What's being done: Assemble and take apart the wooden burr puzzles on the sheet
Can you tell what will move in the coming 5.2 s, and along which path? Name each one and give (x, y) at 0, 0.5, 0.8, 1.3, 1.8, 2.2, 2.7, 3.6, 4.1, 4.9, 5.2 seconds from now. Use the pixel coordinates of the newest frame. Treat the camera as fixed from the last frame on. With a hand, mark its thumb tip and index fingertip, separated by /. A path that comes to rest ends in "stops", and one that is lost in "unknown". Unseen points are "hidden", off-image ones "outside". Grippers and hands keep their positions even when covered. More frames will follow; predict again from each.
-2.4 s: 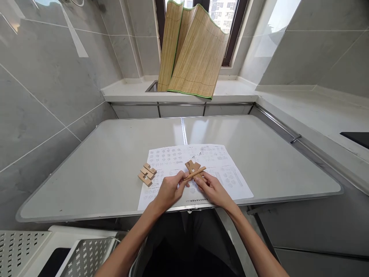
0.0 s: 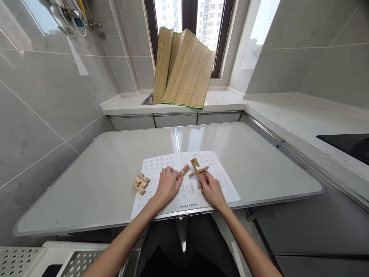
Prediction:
dark wooden cross puzzle: (198, 171) (196, 172) (194, 173) (194, 179) (193, 178) (191, 179) (190, 179) (189, 177) stops
dark notched wooden slat: (183, 171) (185, 157) (196, 163) (192, 177) (193, 178) (192, 180) (189, 181) (188, 179) stops
left hand: (183, 176)/(178, 180) (180, 163)/(181, 166) (190, 161)/(190, 168) (202, 164)/(194, 172) (204, 169)/(195, 173) (203, 175)/(193, 174) (197, 174)/(191, 175) (188, 190)/(195, 170) (188, 191)/(194, 169) (189, 192)/(193, 168) (188, 191)/(187, 164)
right hand: (199, 174)/(199, 181) (198, 176)/(198, 182) (197, 177)/(195, 181) (195, 182)/(194, 187) (195, 183)/(194, 187) (195, 184)/(194, 189) (194, 182)/(194, 186) (196, 180)/(194, 183) stops

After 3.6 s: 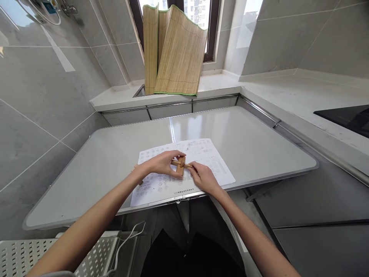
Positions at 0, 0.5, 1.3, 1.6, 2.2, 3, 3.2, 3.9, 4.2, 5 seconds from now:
left hand: (181, 178)/(187, 158) (181, 178)/(186, 158) (183, 179)/(185, 157) (181, 178)/(180, 153) (178, 172)/(177, 155) stops

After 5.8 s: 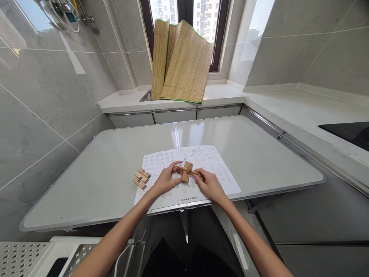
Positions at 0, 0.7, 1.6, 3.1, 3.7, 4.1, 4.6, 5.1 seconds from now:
dark wooden cross puzzle: (187, 172) (187, 170) (214, 147) stops
light wooden burr puzzle: (142, 178) (142, 178) (142, 178) (185, 179) (170, 182) (170, 185) (172, 184) (171, 176)
light notched wooden block: hidden hidden hidden (190, 178) (190, 178) (169, 182) (172, 182) (171, 174)
light notched wooden block: hidden hidden hidden (184, 177) (177, 178) (177, 178) (177, 178) (181, 179)
left hand: (184, 179)/(184, 163) (185, 179)/(183, 163) (182, 177)/(183, 163) (192, 191)/(188, 168) (175, 192)/(173, 174) (174, 197)/(172, 175) (176, 201)/(174, 176) (175, 185)/(172, 169)
right hand: (194, 175)/(192, 176) (194, 172)/(193, 174) (214, 150)/(217, 153) (208, 178)/(207, 181) (188, 184)/(191, 183) (177, 184)/(170, 180) (180, 185)/(176, 181) (182, 179)/(180, 170)

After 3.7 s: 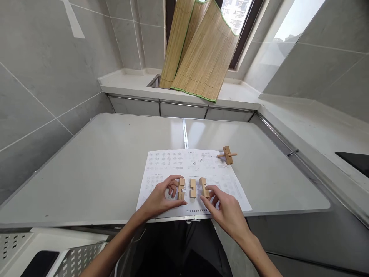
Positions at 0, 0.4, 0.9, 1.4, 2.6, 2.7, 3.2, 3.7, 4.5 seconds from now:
light wooden burr puzzle: (181, 189) (183, 195) (187, 196) (183, 182) (177, 179) (178, 179) (178, 180) (175, 178) (177, 182)
light notched wooden block: (204, 187) (184, 192) (188, 193) (183, 181) (178, 177) (178, 177) (179, 178) hidden hidden
light notched wooden block: (193, 188) (193, 188) (193, 188) (194, 187) (199, 182) (199, 182) (189, 184) (182, 181) hidden
left hand: (187, 202)/(183, 179) (188, 210)/(185, 182) (193, 217)/(190, 185) (189, 195)/(183, 173) (184, 191)/(178, 171) (184, 191)/(178, 171) (186, 193)/(179, 172) (185, 190)/(177, 171) (187, 195)/(180, 175)
right hand: (202, 195)/(203, 192) (193, 196)/(185, 189) (198, 199)/(192, 192) (196, 188)/(194, 177) (190, 191)/(198, 174) (189, 191)/(198, 174) (189, 190)/(186, 174) (185, 188)/(178, 171) (187, 190)/(180, 174)

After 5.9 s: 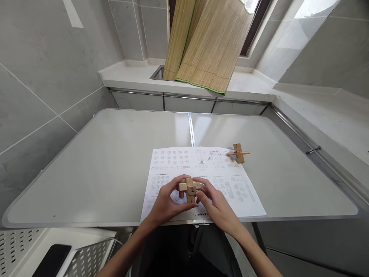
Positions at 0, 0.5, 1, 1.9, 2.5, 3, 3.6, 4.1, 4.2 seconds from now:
light wooden burr puzzle: (190, 189) (192, 194) (222, 173) (240, 163) stops
left hand: (198, 205)/(190, 180) (198, 210)/(195, 184) (197, 201)/(193, 180) (188, 189)/(189, 185) (152, 172)/(148, 165) (148, 174)/(147, 167) stops
right hand: (197, 190)/(191, 181) (200, 189)/(201, 202) (230, 175)/(227, 179) (238, 188)/(235, 192) stops

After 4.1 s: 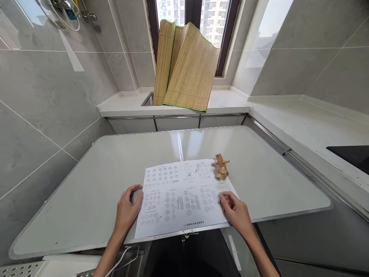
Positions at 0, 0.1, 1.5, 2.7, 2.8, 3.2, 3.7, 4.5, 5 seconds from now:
dark wooden cross puzzle: (220, 162) (220, 162) (198, 168) (173, 207) (173, 206) (175, 208) (173, 206) (169, 201) (171, 195)
dark notched wooden slat: hidden hidden hidden hidden hidden hidden (177, 207) (189, 201) (177, 197)
left hand: (142, 192)/(141, 187) (142, 192)/(141, 187) (142, 193)/(142, 188) (179, 223)/(175, 195) (179, 223)/(176, 194) (183, 227)/(178, 190) (174, 205)/(175, 194) (167, 197)/(163, 202) (175, 191)/(177, 195)
right hand: (220, 196)/(220, 200) (220, 195)/(220, 199) (205, 164)/(204, 166) (179, 201)/(180, 202) (179, 201)/(180, 202) (179, 202)/(180, 203) (177, 226)/(180, 192) (189, 210)/(188, 189) (169, 210)/(177, 180)

